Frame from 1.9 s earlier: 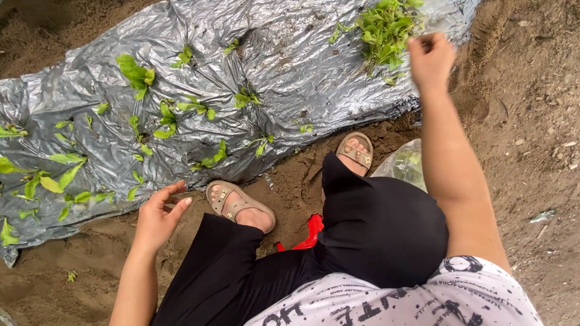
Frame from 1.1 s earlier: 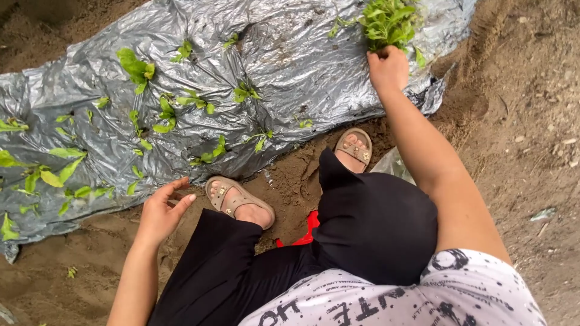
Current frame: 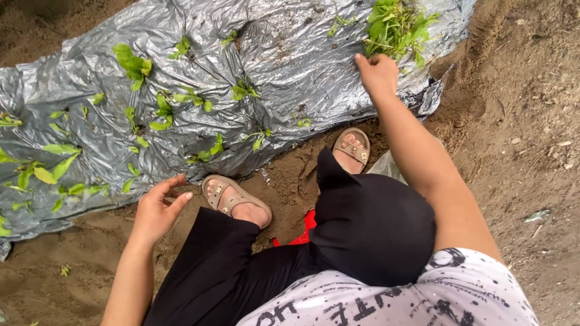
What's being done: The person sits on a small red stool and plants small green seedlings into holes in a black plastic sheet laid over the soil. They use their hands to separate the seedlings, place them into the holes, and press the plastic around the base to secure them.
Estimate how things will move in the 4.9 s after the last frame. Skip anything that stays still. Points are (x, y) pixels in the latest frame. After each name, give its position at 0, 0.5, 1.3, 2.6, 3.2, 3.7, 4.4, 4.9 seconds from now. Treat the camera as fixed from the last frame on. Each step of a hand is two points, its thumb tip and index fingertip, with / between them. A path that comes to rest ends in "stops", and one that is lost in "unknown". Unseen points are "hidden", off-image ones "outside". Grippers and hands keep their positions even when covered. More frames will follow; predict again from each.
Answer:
small green seedling: hidden (347, 56) (262, 91) (204, 64) (227, 72) (219, 86) (297, 128) (316, 161)
left hand: (189, 195)/(184, 177) (203, 195)/(198, 176) (273, 102)/(268, 101) (220, 71)/(220, 71) (241, 81)/(241, 81) (234, 96)/(233, 95) (287, 136)/(290, 133) (305, 156)/(305, 151)
right hand: (358, 56)/(365, 71) (331, 87)/(338, 85) (291, 108)/(290, 100) (317, 46)/(312, 45) (314, 145)/(316, 144) (326, 136)/(325, 124) (316, 75)/(313, 54) unknown

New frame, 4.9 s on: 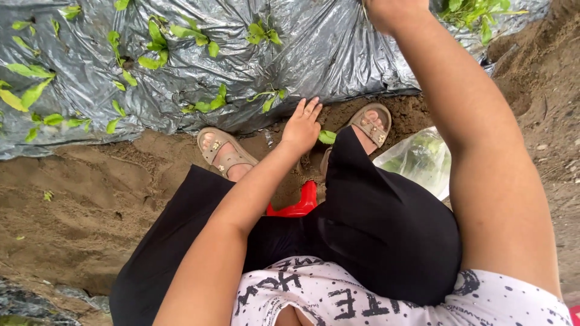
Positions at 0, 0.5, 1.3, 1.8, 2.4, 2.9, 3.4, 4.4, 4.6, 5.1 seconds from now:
small green seedling: (325, 137) (334, 135) (332, 127) (328, 122) (328, 119) (331, 120) (340, 129) (350, 117) (341, 110) (342, 111)
left hand: (315, 129)/(315, 123) (324, 126)/(324, 122) (320, 122)/(319, 118) (321, 118)/(320, 113) (318, 119)/(318, 114) (318, 119)/(318, 114) (334, 117)/(332, 115) (314, 117)/(316, 110) (317, 121)/(318, 112) (338, 100)/(337, 104)

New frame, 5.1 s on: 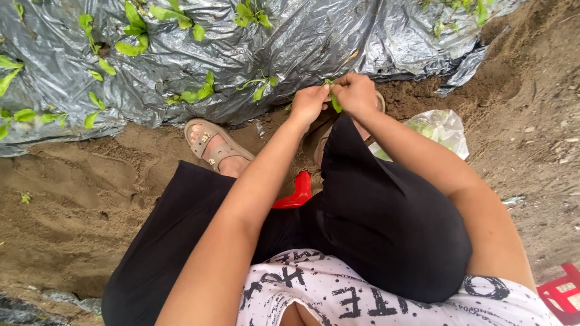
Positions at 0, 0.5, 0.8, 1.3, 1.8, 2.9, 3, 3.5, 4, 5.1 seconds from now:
small green seedling: (333, 96) (330, 97) (326, 99) (321, 98) (317, 93) (313, 95) (313, 95) (313, 95) (317, 96) (324, 87)
left hand: (329, 86)/(328, 90) (318, 84)/(317, 85) (323, 82)/(320, 83) (323, 80)/(321, 86) (320, 79)/(312, 87) (305, 63)/(299, 55) (301, 51)/(296, 40) (318, 88)/(307, 81) (317, 87)/(313, 85) (316, 78)/(315, 77)
right hand: (333, 87)/(334, 85) (337, 82)/(331, 79) (333, 96)/(330, 90) (339, 95)/(335, 86) (339, 108)/(330, 86) (335, 40)/(330, 15) (335, 34)/(331, 8) (338, 52)/(335, 45) (335, 93)/(332, 87) (338, 110)/(331, 92)

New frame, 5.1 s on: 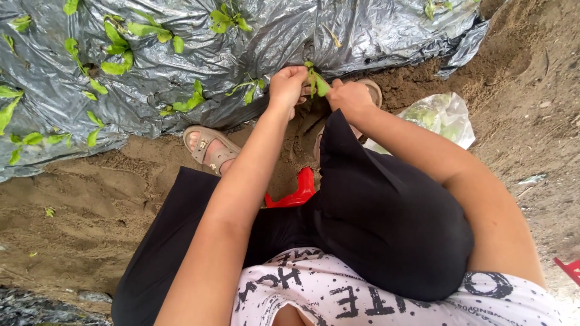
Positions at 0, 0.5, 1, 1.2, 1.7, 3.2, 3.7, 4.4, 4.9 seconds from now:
small green seedling: (316, 81) (314, 78) (310, 83) (303, 85) (303, 85) (305, 76) (306, 74) (304, 81) (285, 96)
left hand: (306, 73)/(307, 72) (303, 73)/(307, 61) (296, 80)/(299, 67) (283, 81)/(285, 67) (272, 66)/(274, 54) (302, 90)/(300, 80) (311, 85)/(311, 84) (302, 90)/(301, 80) (280, 107)/(285, 96)
right hand: (336, 102)/(327, 84) (337, 95)/(330, 84) (330, 97)/(316, 69) (329, 105)/(316, 71) (329, 85)/(324, 76) (322, 103)/(322, 92) (319, 94)/(315, 73) (315, 102)/(316, 73) (302, 97)/(314, 71)

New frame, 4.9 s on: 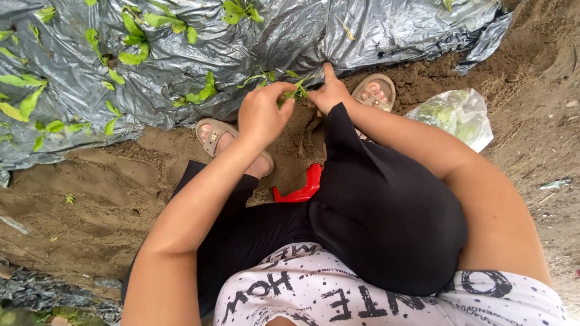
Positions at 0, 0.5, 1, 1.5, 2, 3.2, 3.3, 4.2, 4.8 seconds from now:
small green seedling: (295, 90) (297, 91) (306, 81) (301, 73) (300, 50) (306, 16) (305, 17) (318, 89) (363, 69)
left hand: (290, 100)/(295, 90) (290, 104)/(295, 91) (300, 94)/(304, 84) (293, 87)/(300, 76) (307, 66)/(306, 62) (306, 27)/(300, 29) (308, 27)/(301, 31) (324, 101)/(322, 100) (317, 87)/(313, 73)
right hand: (312, 92)/(326, 66) (315, 90)/(325, 71) (328, 101)/(331, 83) (325, 91)/(328, 84) (329, 92)/(332, 83) (336, 100)/(330, 73) (339, 94)/(333, 71) (337, 85)/(334, 73) (342, 73)/(338, 68)

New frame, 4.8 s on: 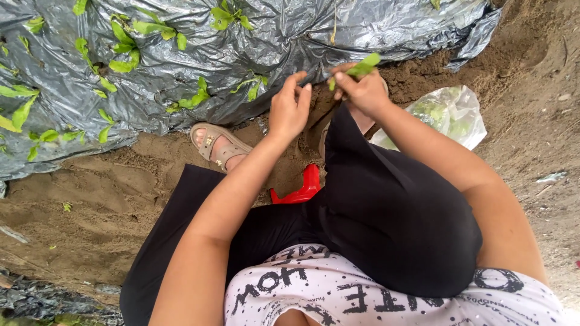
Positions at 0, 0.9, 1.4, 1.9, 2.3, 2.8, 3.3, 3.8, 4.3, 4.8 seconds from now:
small green seedling: (356, 70) (324, 55) (316, 51) (318, 50) (322, 51) (319, 53) (317, 50) (320, 57) stops
left hand: (311, 89)/(307, 75) (305, 92)/(294, 61) (308, 92)/(298, 61) (316, 94)/(313, 62) (317, 92)/(317, 64) (319, 91)/(316, 70) (315, 93)/(314, 71) (306, 95)/(305, 83) (314, 90)/(312, 68) (291, 49)/(294, 32)
right hand: (336, 74)/(332, 70) (322, 68)/(332, 61) (318, 65)/(328, 63) (322, 63)/(332, 66) (329, 67)/(336, 67) (319, 66)/(333, 62) (321, 58)/(333, 57) (330, 77)/(337, 70) (320, 63)/(329, 63) (328, 43)/(331, 39)

